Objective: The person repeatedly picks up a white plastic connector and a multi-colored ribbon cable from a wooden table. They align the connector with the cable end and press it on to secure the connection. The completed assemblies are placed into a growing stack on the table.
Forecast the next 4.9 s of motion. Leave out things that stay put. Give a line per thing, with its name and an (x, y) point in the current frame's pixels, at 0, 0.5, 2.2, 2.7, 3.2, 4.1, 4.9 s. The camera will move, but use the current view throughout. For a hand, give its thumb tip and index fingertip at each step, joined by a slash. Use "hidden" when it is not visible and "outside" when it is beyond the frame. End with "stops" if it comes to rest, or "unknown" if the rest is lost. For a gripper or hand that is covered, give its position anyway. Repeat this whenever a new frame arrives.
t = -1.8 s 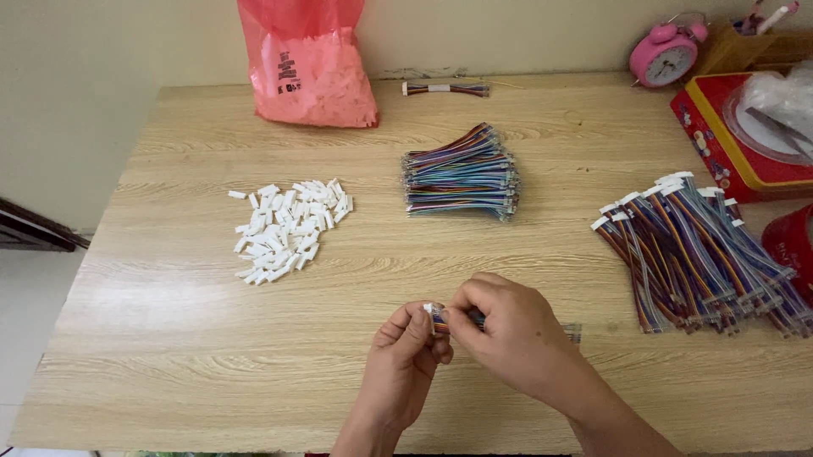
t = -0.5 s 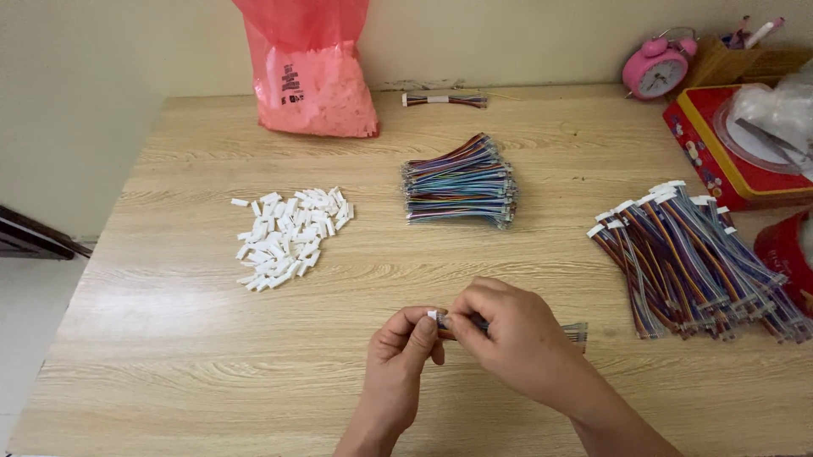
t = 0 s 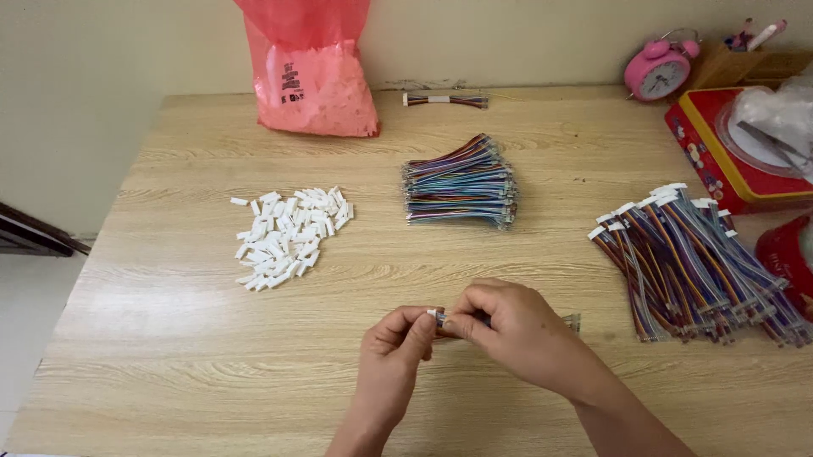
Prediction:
multi-colored ribbon cable with white connector: (483, 322) (472, 330) hidden hidden (446, 354) (449, 323) (449, 323)
multi-colored ribbon cable: hidden hidden (458, 165) (451, 141) (439, 174) (441, 274) (416, 305)
right hand: (450, 326)/(461, 325) (447, 324)/(452, 326) (483, 146)/(489, 135) (488, 130)/(493, 123) (500, 164)/(501, 160) (488, 316)/(477, 316) (470, 334)/(462, 326)

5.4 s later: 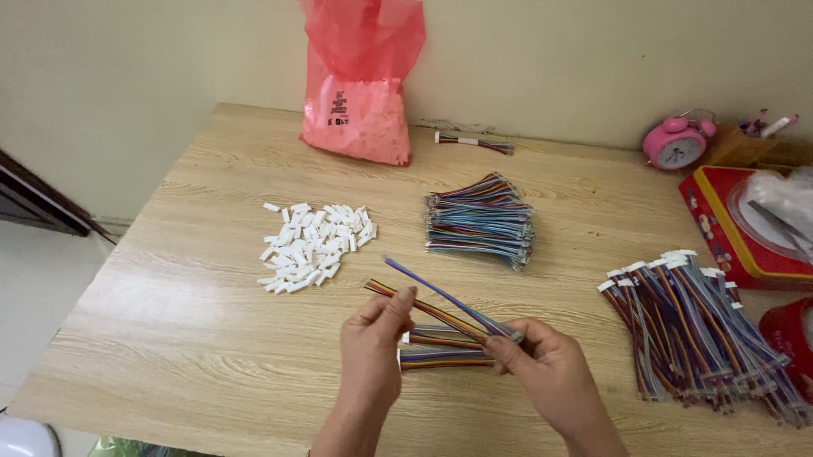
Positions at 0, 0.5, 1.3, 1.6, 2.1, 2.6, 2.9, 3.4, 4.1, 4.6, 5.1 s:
multi-colored ribbon cable: (447, 312) (455, 328) (486, 336) (492, 342) (479, 330) (472, 310) (477, 295) (485, 301) (494, 341) (498, 344) (497, 349)
white plastic connector: hidden hidden hidden hidden hidden hidden hidden hidden (443, 332) (434, 335) (426, 337)
left hand: (407, 293)/(411, 312) (427, 313)/(428, 330) (441, 326)/(446, 337) (434, 324)/(445, 327) (439, 319)/(446, 325) (413, 291)/(421, 296) (359, 238)/(349, 224) (359, 236)/(359, 231) (443, 345)/(451, 319) (445, 348)/(451, 318) (414, 330)/(424, 317)
right hand: (497, 343)/(492, 339) (487, 326)/(492, 303) (456, 346)/(458, 347) (462, 343)/(461, 351) (450, 331)/(441, 333) (438, 311)/(437, 316) (447, 291)/(442, 297) (457, 297)/(454, 306) (461, 340)/(456, 349) (464, 342)/(457, 349) (461, 351)/(461, 360)

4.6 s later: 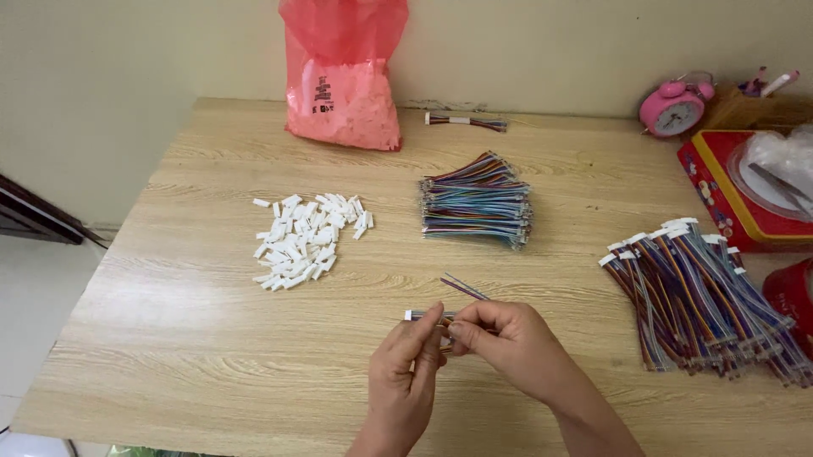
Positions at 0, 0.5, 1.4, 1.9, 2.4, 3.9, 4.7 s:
multi-colored ribbon cable: (493, 328) (492, 332) (503, 334) (506, 333) (506, 333) (514, 331) (470, 313)
white plastic connector: (427, 323) (420, 326) (433, 330) (433, 332) (433, 332) (442, 333) (409, 320)
left hand: (438, 336)/(442, 305) (407, 319)/(417, 305) (427, 335)/(438, 308) (428, 338)/(438, 311) (428, 339)/(438, 312) (441, 346)/(448, 317) (406, 327)/(412, 301)
right hand: (458, 328)/(451, 336) (456, 337)/(456, 347) (456, 347)/(466, 358) (457, 347)/(465, 348) (454, 347)/(466, 354) (465, 347)/(469, 348) (488, 320)/(484, 300)

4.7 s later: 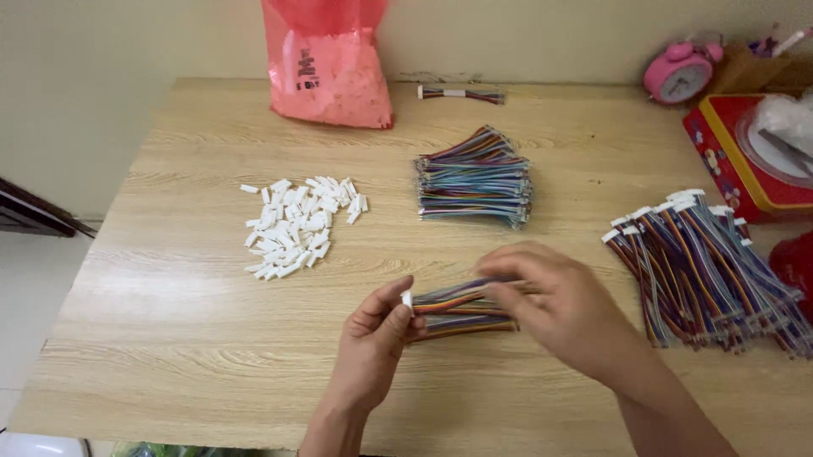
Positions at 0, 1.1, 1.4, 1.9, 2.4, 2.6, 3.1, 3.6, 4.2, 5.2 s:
multi-colored ribbon cable: (470, 293) (453, 274) (446, 270) (438, 272) (449, 292) (452, 295) (473, 302) (489, 305) (483, 317) (486, 318)
white plastic connector: (408, 302) (386, 276) hidden hidden hidden hidden hidden hidden hidden hidden
left hand: (405, 309)/(410, 282) (490, 289)/(484, 277) (481, 287)/(491, 285) (473, 286)/(479, 291) (439, 276)/(446, 284) (424, 274)/(428, 289) (439, 285)/(444, 300) (447, 290)/(456, 284) (450, 288)/(461, 287) (450, 295)/(462, 297)
right hand: (488, 300)/(484, 280) (492, 287)/(492, 300) (496, 290)/(495, 302) (490, 292)/(491, 303) (509, 311)/(507, 316) (512, 316)/(515, 321) (485, 304)/(477, 289) (473, 298)/(465, 298) (470, 300)/(468, 306) (470, 299)/(470, 305)

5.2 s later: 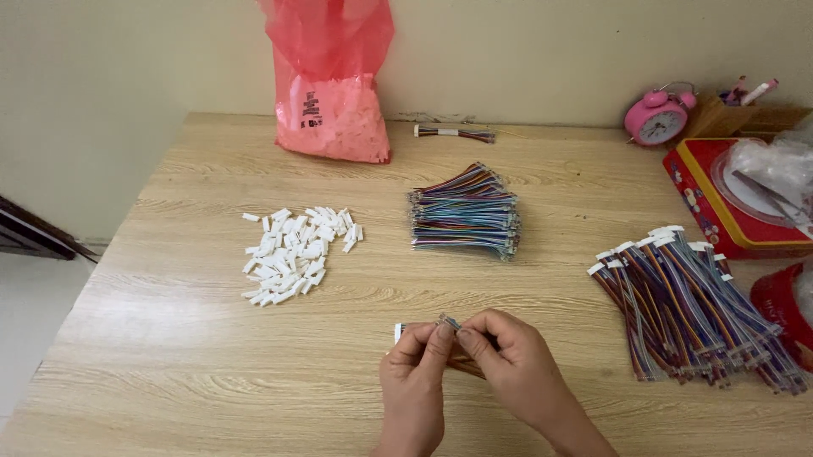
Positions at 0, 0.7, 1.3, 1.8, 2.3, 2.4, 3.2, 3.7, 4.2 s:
multi-colored ribbon cable: (478, 354) (489, 348) (489, 351) (483, 355) (485, 368) (485, 371) (487, 369) (489, 370) (492, 361)

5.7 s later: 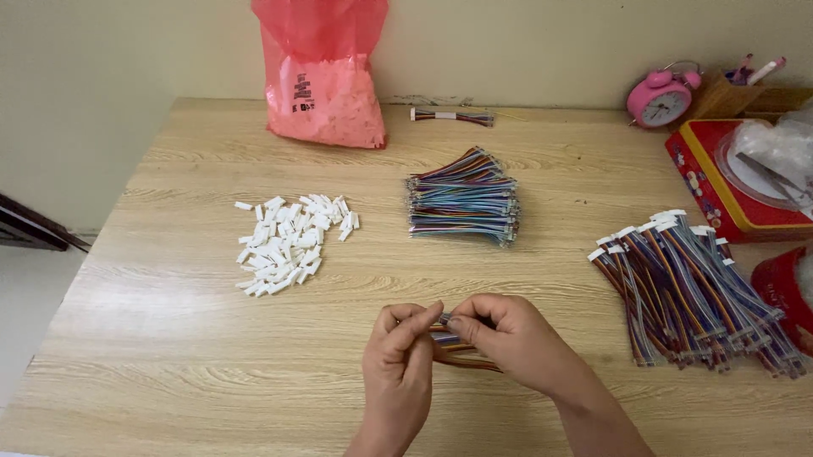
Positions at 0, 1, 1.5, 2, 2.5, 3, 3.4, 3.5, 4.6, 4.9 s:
white plastic connector: hidden (420, 351) (422, 348) (423, 348) (422, 345) (424, 344) (426, 345) (426, 344) (429, 343) (433, 341)
left hand: (426, 334)/(442, 308) (416, 346)/(426, 346) (412, 336)/(424, 344) (412, 334)/(427, 342) (410, 332)/(421, 346) (416, 338)/(427, 345) (414, 336)/(427, 345) (415, 337)/(429, 344) (427, 347)/(437, 347) (436, 345)/(440, 338)
right hand: (453, 322)/(452, 332) (452, 328)/(455, 339) (441, 350)/(458, 361) (441, 353)/(456, 352) (442, 346)/(457, 358) (444, 346)/(461, 355) (445, 345)/(460, 352) (444, 344)/(460, 354) (448, 349)/(458, 352) (447, 352)/(462, 352)

